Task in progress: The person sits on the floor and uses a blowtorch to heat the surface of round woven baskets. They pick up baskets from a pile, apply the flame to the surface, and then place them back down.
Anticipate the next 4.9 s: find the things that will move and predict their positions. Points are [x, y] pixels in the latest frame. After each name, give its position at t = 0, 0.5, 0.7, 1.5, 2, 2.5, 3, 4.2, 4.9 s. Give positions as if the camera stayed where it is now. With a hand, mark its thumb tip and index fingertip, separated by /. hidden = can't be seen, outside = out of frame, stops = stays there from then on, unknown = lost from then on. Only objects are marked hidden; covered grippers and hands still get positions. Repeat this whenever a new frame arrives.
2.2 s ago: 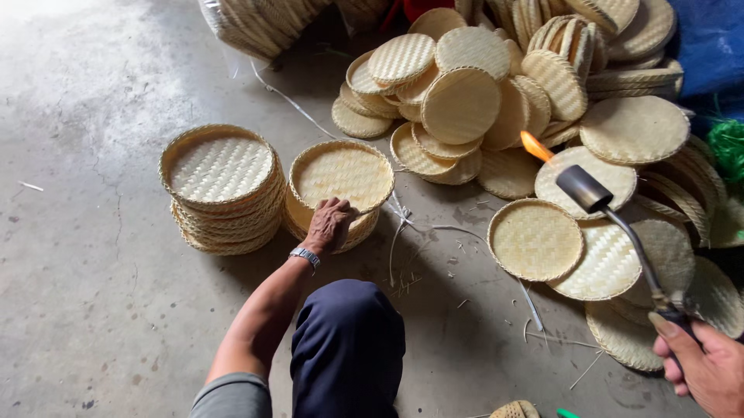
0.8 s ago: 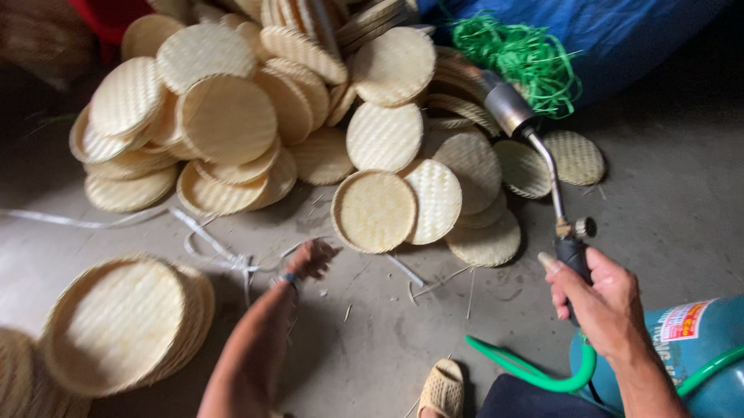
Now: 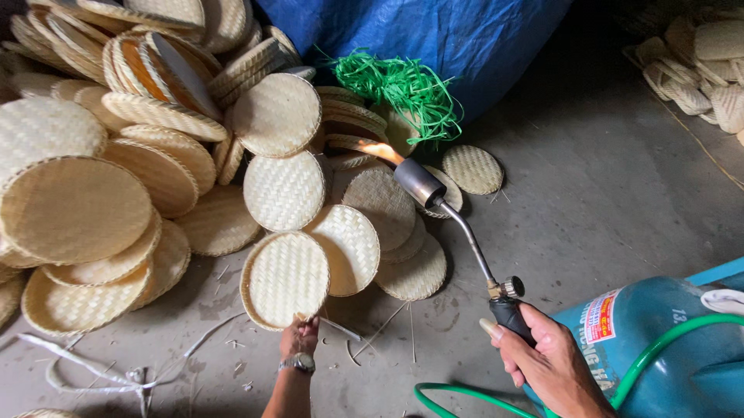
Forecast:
gas blowtorch with green hose: [474, 246] [403, 273] [356, 324] [311, 341] [309, 307] [310, 287] [325, 309] [264, 278] [214, 309]
round woven basket: [285, 280] [228, 276] [173, 256] [68, 313] [58, 324] [84, 322] [84, 325] [129, 343] [131, 362]
left hand: [298, 302]/[305, 300] [240, 325]/[233, 327] [186, 315]/[181, 321] [65, 372]/[59, 370] [54, 380]/[51, 377] [70, 377]/[67, 368] [68, 379]/[65, 370] [101, 379]/[100, 367] [83, 378]/[81, 376]
right hand: [493, 333]/[493, 330] [439, 339]/[446, 342] [409, 373]/[419, 361] [372, 390]/[387, 373] [371, 347]/[392, 343] [367, 328]/[388, 334] [375, 337]/[400, 345] [311, 333]/[329, 337] [308, 343]/[328, 351]

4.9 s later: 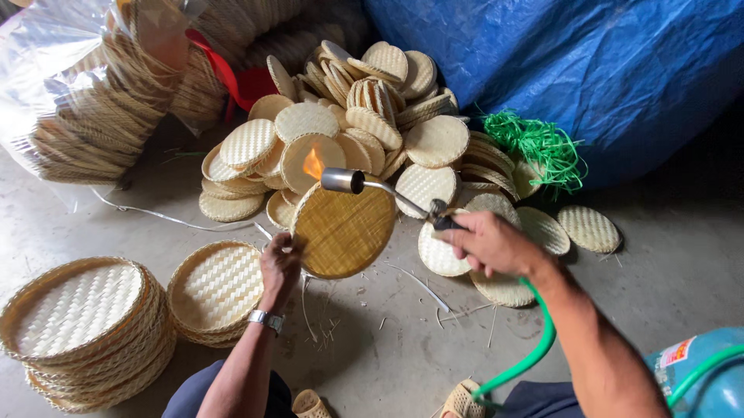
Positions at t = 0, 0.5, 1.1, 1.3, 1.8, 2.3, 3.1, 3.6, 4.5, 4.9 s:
gas blowtorch with green hose: [406, 201] [449, 206] [466, 178] [470, 179] [468, 185] [420, 253] [394, 273] [391, 290] [421, 256] [436, 250]
round woven basket: [343, 228] [336, 219] [378, 225] [395, 237] [425, 288] [361, 252] [344, 245] [287, 208] [293, 206] [301, 208]
left hand: [303, 240]/[300, 241] [290, 241]/[289, 239] [358, 279]/[359, 273] [376, 289]/[374, 278] [359, 269]/[368, 253] [333, 257]/[327, 254] [290, 259]/[300, 252] [246, 254]/[246, 247] [238, 238]/[244, 232] [250, 233]/[255, 226]
right hand: [447, 236]/[454, 250] [482, 241]/[496, 260] [445, 243]/[457, 245] [455, 247]/[468, 247] [478, 252]/[486, 244] [456, 296]/[470, 295] [430, 306]/[448, 311] [428, 321]/[440, 317] [459, 287]/[466, 282] [468, 287]/[483, 293]

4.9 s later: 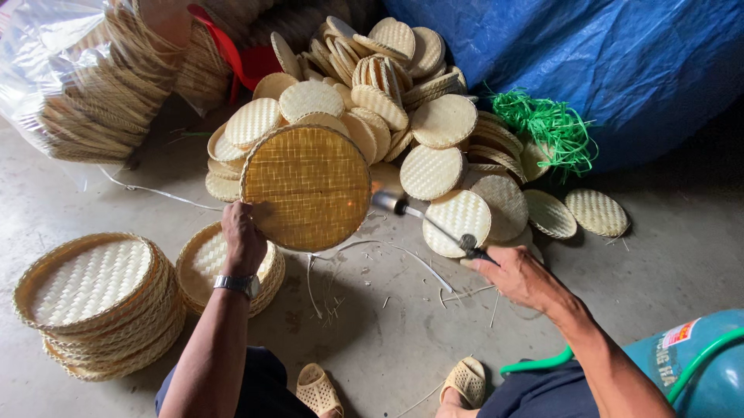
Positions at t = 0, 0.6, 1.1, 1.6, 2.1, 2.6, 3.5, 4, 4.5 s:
gas blowtorch with green hose: [439, 229] [444, 233] [435, 198] [419, 216] [453, 160] [425, 179] [465, 228] [408, 250] [441, 227]
round woven basket: [306, 187] [316, 204] [326, 215] [346, 225] [377, 245] [405, 267] [354, 283] [342, 232] [344, 219]
left hand: [256, 211]/[260, 203] [252, 186]/[259, 187] [274, 185]/[276, 189] [293, 196]/[297, 197] [312, 223]/[319, 226] [380, 231]/[377, 226] [344, 259]/[348, 258] [309, 225]/[319, 227] [300, 224]/[310, 220]
right hand: [471, 265]/[486, 272] [479, 262]/[500, 276] [467, 233]/[484, 250] [457, 252]/[467, 269] [459, 214]/[468, 219] [415, 233]/[432, 229] [487, 268]/[499, 290] [447, 279]/[459, 301] [457, 263]/[468, 291]

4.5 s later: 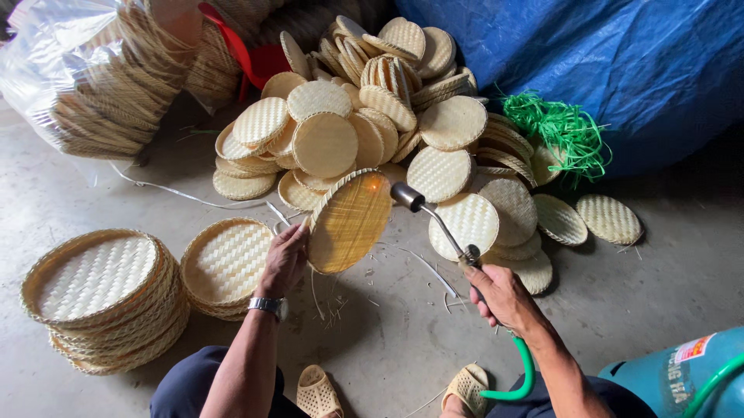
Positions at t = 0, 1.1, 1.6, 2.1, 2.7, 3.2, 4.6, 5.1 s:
gas blowtorch with green hose: [446, 231] [440, 244] [452, 237] [451, 243] [425, 249] [462, 205] [478, 227] [503, 235]
round woven basket: [349, 221] [319, 182] [318, 181] [321, 195] [341, 208] [335, 214] [289, 179] [249, 248]
left hand: [304, 225]/[314, 221] [269, 216]/[276, 204] [259, 201]/[267, 187] [252, 199]/[265, 190] [280, 206]/[292, 200] [286, 202]/[296, 199] [268, 203]/[272, 204] [265, 276]/[270, 271]
right hand: [462, 269]/[473, 297] [470, 285]/[484, 304] [489, 271]/[508, 296] [490, 269]/[506, 294] [464, 280]/[481, 302] [503, 238]/[518, 267] [512, 266]/[525, 285] [535, 270]/[542, 284]

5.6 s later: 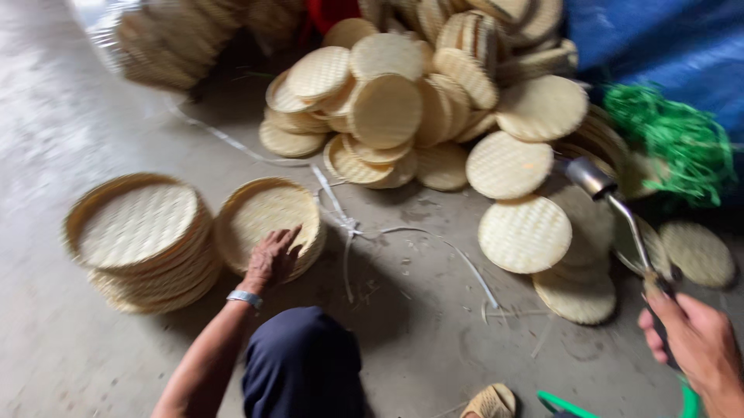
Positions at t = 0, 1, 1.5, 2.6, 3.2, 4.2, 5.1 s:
gas blowtorch with green hose: [636, 232] [722, 315] [649, 283] [529, 229] [482, 278] [466, 214] [524, 199]
round woven basket: [524, 233] [519, 235] [472, 233] [392, 189] [369, 166] [404, 202] [459, 314]
left hand: [305, 246]/[305, 222] [522, 275]/[555, 244] [432, 243]/[432, 238] [326, 198]/[335, 185] [312, 194]/[316, 185] [348, 222]/[352, 215] [410, 232]/[419, 215]
right hand: [654, 298]/[646, 312] [684, 404]/[686, 402] [637, 360]/[637, 358] [551, 290]/[552, 306] [522, 339]/[513, 336] [490, 279]/[490, 276] [524, 283]/[530, 269]

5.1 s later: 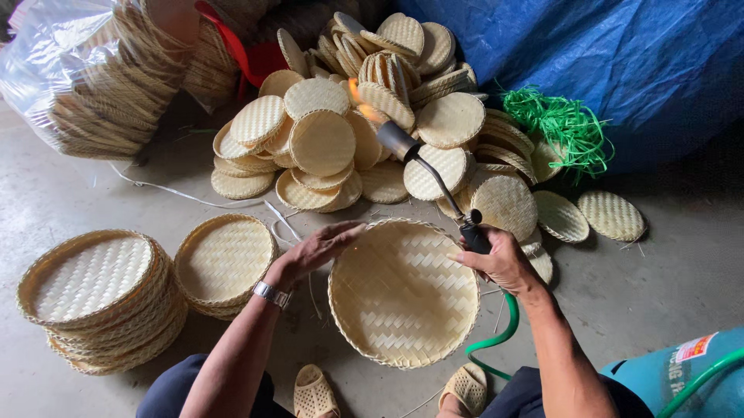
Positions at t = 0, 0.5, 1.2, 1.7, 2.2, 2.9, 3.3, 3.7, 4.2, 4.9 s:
gas blowtorch with green hose: [443, 189] [406, 254] [402, 244] [398, 264] [404, 255] [423, 231] [423, 209] [431, 225] [444, 192] [440, 184]
round woven basket: [403, 293] [366, 252] [346, 230] [299, 195] [294, 199] [311, 215] [324, 225] [328, 226] [352, 247] [387, 259]
left hand: [354, 235]/[362, 222] [323, 243]/[326, 236] [305, 237]/[303, 226] [253, 225]/[255, 216] [247, 228]/[247, 220] [259, 229]/[262, 224] [273, 231]/[275, 225] [277, 231]/[278, 226] [288, 244]/[296, 239] [387, 313]/[382, 281]
right hand: [459, 259]/[463, 247] [444, 292]/[456, 305] [431, 284]/[448, 302] [430, 304]/[450, 313] [436, 287]/[450, 287] [452, 261]/[473, 265] [450, 246]/[468, 259] [453, 260]/[469, 271] [455, 242]/[468, 255] [434, 235]/[443, 240]

